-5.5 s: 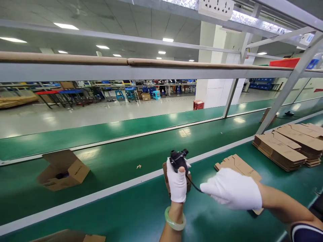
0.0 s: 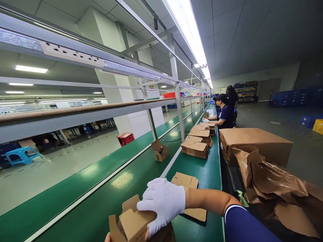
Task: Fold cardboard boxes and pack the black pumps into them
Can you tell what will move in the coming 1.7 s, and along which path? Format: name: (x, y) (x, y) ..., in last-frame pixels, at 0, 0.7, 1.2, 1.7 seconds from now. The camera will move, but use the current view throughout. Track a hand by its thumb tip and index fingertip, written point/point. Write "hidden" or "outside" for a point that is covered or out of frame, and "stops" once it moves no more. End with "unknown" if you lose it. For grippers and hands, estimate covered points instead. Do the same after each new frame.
brown cardboard box: (139, 225) (149, 235) outside outside
right hand: outside/(146, 208) outside/(144, 236) (147, 180)/(143, 182) (147, 212)/(133, 216)

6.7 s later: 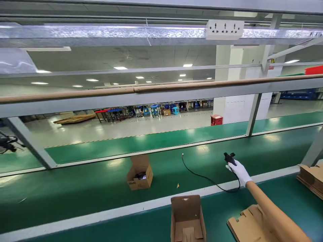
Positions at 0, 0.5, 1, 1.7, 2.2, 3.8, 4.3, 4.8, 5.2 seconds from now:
brown cardboard box: (187, 220) (187, 220) (187, 220) (187, 220) (187, 220) (187, 220) (167, 228) (163, 182) (81, 232)
black pump with cable: (230, 159) (229, 202) outside (164, 233) outside hidden outside (115, 202) (90, 229)
brown cardboard box: (250, 227) (250, 227) (250, 227) (250, 227) (250, 227) (250, 227) (250, 227) (250, 227) outside

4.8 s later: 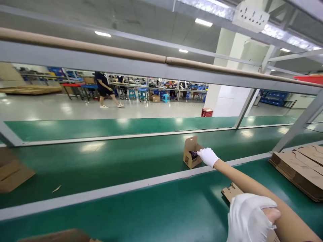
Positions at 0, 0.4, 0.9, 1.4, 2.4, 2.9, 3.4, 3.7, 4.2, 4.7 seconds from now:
brown cardboard box: (192, 153) (184, 170) stops
black pump with cable: (193, 155) (178, 172) (178, 172) (178, 172) (178, 172) (178, 172) (178, 172) hidden hidden hidden
brown cardboard box: (232, 193) (270, 226) (273, 199) (299, 220) outside (289, 225) (310, 229) outside outside (249, 200)
left hand: (288, 227)/(279, 213) (265, 219)/(253, 193) (276, 216)/(243, 176) outside/(254, 178) (271, 233)/(242, 177) (259, 230)/(255, 204) (275, 241)/(266, 215) outside/(269, 222) (267, 234)/(257, 208) unknown
right hand: (201, 156)/(200, 155) (239, 180)/(244, 178) (254, 170)/(255, 170) unknown

